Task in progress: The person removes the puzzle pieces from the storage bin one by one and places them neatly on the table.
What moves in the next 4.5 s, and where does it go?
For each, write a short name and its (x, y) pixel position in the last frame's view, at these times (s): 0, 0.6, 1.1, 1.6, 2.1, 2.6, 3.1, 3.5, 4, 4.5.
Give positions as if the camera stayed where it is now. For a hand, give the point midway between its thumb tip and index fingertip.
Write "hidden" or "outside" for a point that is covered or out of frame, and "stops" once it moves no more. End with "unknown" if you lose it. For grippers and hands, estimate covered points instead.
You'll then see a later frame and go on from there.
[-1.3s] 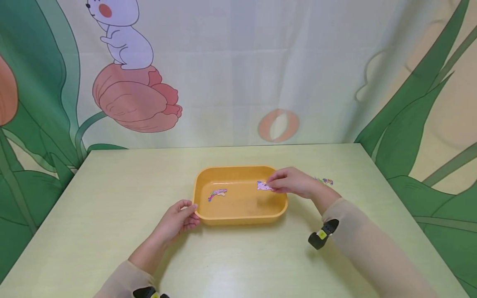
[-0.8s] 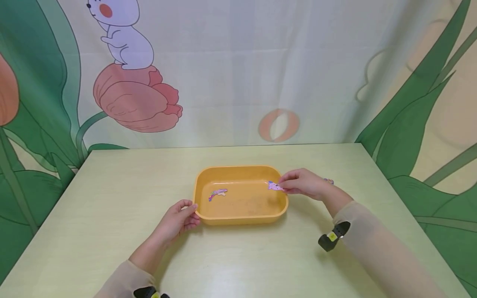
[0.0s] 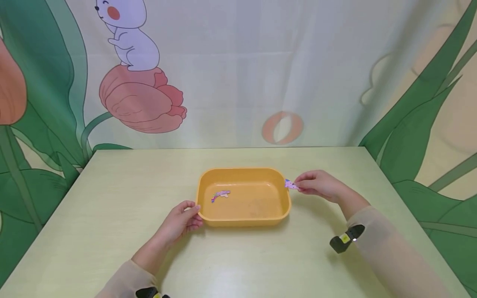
wide pink and purple puzzle piece: (292, 185) (302, 183) (310, 184) stops
right hand: (291, 181) (301, 179) (307, 180) (309, 184) (309, 182) (310, 181) (312, 180) (302, 173) (278, 170) (256, 174)

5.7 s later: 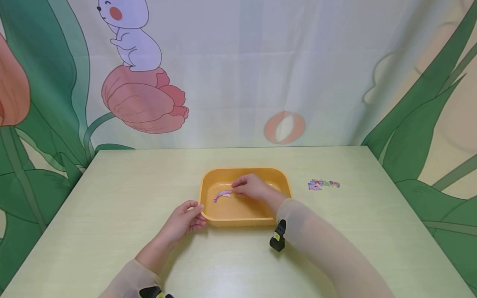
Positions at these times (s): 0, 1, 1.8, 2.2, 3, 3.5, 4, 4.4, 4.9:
long curved purple puzzle piece: (222, 194) (220, 195) (218, 198) (217, 200) (218, 200) (228, 193) (247, 185) (255, 181) (266, 182)
right hand: (233, 186) (230, 189) (228, 194) (227, 197) (226, 194) (238, 187) (255, 181) (264, 178) (274, 180)

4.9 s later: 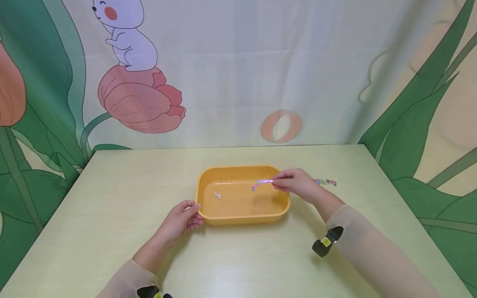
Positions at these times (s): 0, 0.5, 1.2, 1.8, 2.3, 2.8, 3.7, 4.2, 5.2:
long curved purple puzzle piece: (262, 181) (270, 183) (283, 184) (294, 184) (305, 185) (318, 185) (330, 184) stops
right hand: (271, 179) (276, 180) (289, 182) (298, 181) (309, 183) (322, 184) (331, 185) stops

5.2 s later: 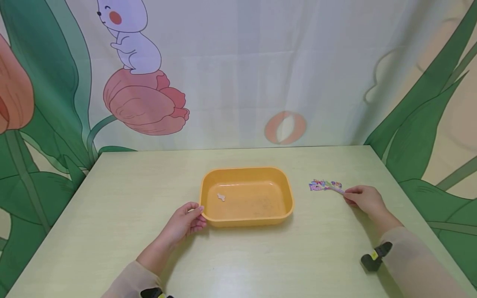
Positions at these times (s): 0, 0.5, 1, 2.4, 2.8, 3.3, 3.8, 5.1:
right hand: (336, 190) (338, 187) (331, 181) (278, 175) (254, 175) (230, 184) (225, 192) (229, 191)

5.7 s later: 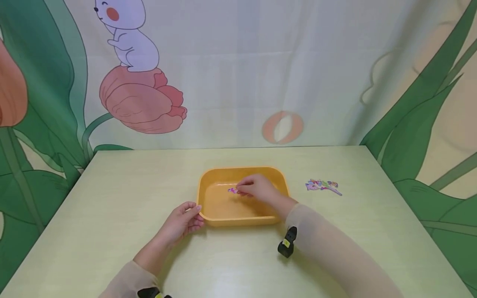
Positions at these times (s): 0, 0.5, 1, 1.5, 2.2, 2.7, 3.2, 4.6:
small pink and white puzzle piece: (233, 190) (248, 186) (260, 183) (270, 184) (284, 184) (300, 186) (321, 185) (330, 190)
right hand: (236, 186) (251, 181) (263, 180) (271, 180) (284, 179) (299, 181) (319, 180) (325, 188)

